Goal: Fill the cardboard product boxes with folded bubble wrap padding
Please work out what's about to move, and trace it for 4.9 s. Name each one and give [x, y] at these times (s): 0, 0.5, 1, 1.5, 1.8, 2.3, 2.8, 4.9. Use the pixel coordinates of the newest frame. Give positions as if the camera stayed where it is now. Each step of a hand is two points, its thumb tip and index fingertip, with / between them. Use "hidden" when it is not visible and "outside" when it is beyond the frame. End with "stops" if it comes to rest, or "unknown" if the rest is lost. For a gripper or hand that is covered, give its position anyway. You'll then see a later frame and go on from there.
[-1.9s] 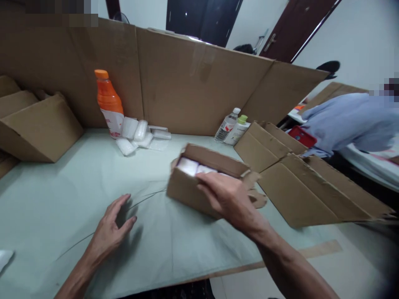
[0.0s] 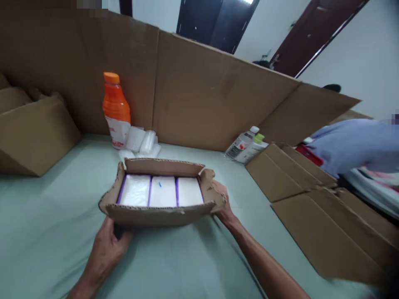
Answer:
cardboard box of tissue packs: [161, 195] [152, 195] [160, 208] stops
bubble wrap sheet: hidden [217, 289] [190, 285] outside outside [158, 288] outside hidden
left hand: [128, 226]/[123, 222] [122, 236]/[112, 214] [143, 298]/[142, 269] [145, 295]/[159, 279] [114, 278]/[126, 257] [127, 286]/[137, 271] [121, 275]/[124, 254] [136, 208]/[132, 196]
right hand: [210, 196]/[205, 193] [204, 279]/[199, 262] outside [198, 268]/[190, 258] [187, 283]/[180, 272] [177, 284]/[171, 262] [191, 270]/[188, 252] unknown

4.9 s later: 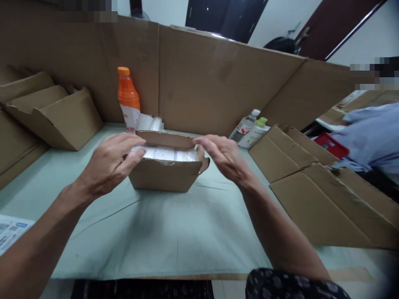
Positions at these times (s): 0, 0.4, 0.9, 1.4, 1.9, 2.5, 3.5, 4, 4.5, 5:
cardboard box of tissue packs: [166, 164] [163, 165] [149, 168] [39, 166] outside [38, 163] stops
bubble wrap sheet: [167, 154] [163, 154] [150, 160] [45, 155] outside hidden hidden hidden hidden hidden
cardboard box with white carton: [284, 152] [284, 152] [284, 152] [284, 152] [284, 152] [284, 152] [276, 156] [190, 174] [182, 176] [191, 158]
left hand: [141, 150]/[140, 150] [134, 172]/[128, 161] [119, 187]/[113, 178] [40, 201]/[2, 196] [39, 188]/[1, 187] [107, 189]/[107, 180] [156, 190]/[157, 184] unknown

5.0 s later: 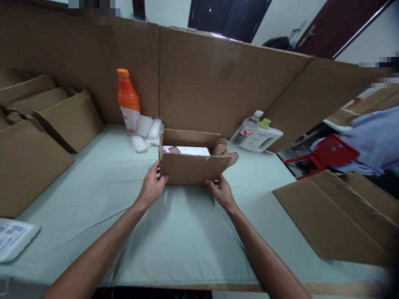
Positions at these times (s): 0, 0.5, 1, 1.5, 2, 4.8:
bubble wrap sheet: [140, 145] [140, 145] [136, 142] [136, 199] [135, 219] [155, 228]
left hand: [166, 174]/[164, 163] [144, 190]/[147, 184] [126, 177]/[130, 176] [122, 181]/[121, 176] [111, 226]/[117, 223] [128, 246]/[132, 225]
right hand: [204, 179]/[207, 175] [178, 193]/[175, 190] [134, 149]/[136, 142] [146, 231]/[142, 217] [144, 198]/[142, 197] [179, 210]/[176, 196]

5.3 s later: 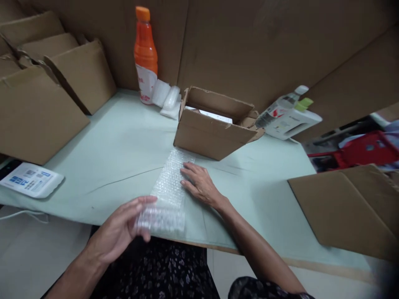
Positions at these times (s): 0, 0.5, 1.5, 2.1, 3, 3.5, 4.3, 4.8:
bubble wrap sheet: [167, 195] [174, 179] [175, 187] [173, 186] [174, 199] [178, 197] [232, 150] [247, 122]
left hand: [147, 202]/[155, 200] [158, 188]/[153, 176] [160, 201]/[168, 192] [159, 195]/[154, 182] [174, 208]/[178, 197] [173, 206]/[174, 195] [155, 189]/[154, 182] [155, 191]/[156, 185]
right hand: [182, 180]/[179, 170] [171, 210]/[167, 198] [177, 203]/[173, 196] [177, 196]/[175, 187] [180, 199]/[184, 191] [188, 199]/[192, 196] [246, 156]/[247, 155] [250, 126]/[253, 127]

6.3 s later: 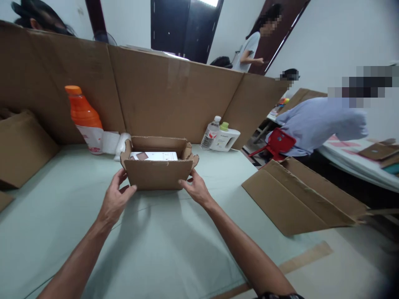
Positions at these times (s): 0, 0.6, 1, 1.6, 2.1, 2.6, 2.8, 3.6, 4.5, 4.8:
cardboard box with white carton: [158, 166] [113, 197] [85, 206] [57, 209] [53, 203] [45, 175] [39, 159] [33, 150] stops
bubble wrap sheet: hidden [154, 187] [131, 189] [107, 208] [72, 230] hidden hidden hidden hidden hidden
left hand: [137, 183]/[126, 166] [88, 243]/[74, 222] [53, 261]/[38, 243] [28, 227]/outside [35, 268]/[37, 251] [39, 215]/[40, 208] [36, 197]/[21, 193] [50, 200]/[45, 191] [101, 225]/[97, 213] [100, 231]/[98, 219]
right hand: [181, 180]/[183, 170] [157, 204]/[157, 199] [135, 206]/[140, 206] [109, 248]/[105, 219] [114, 231]/[108, 209] [83, 206]/[84, 187] [70, 190]/[74, 177] [60, 183]/[65, 184] outside [224, 203]/[221, 192]

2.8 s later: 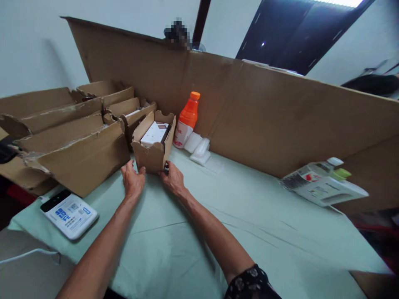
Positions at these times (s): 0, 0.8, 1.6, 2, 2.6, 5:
cardboard box with white carton: [153, 143] [150, 134] stops
cardboard box of red snack packets: [377, 287] [377, 287] [377, 287] [377, 287] outside [175, 183]
bubble wrap sheet: [202, 159] [202, 159] [202, 159] [202, 159] [202, 159] [257, 217]
left hand: [143, 169]/[136, 161] [146, 174]/[144, 165] [175, 217]/[172, 203] [175, 223]/[171, 209] [175, 223]/[170, 210] [163, 206]/[155, 196]
right hand: [160, 173]/[164, 164] [153, 164]/[153, 165] outside/[149, 289] outside/[349, 282] outside [261, 238]/[256, 240]

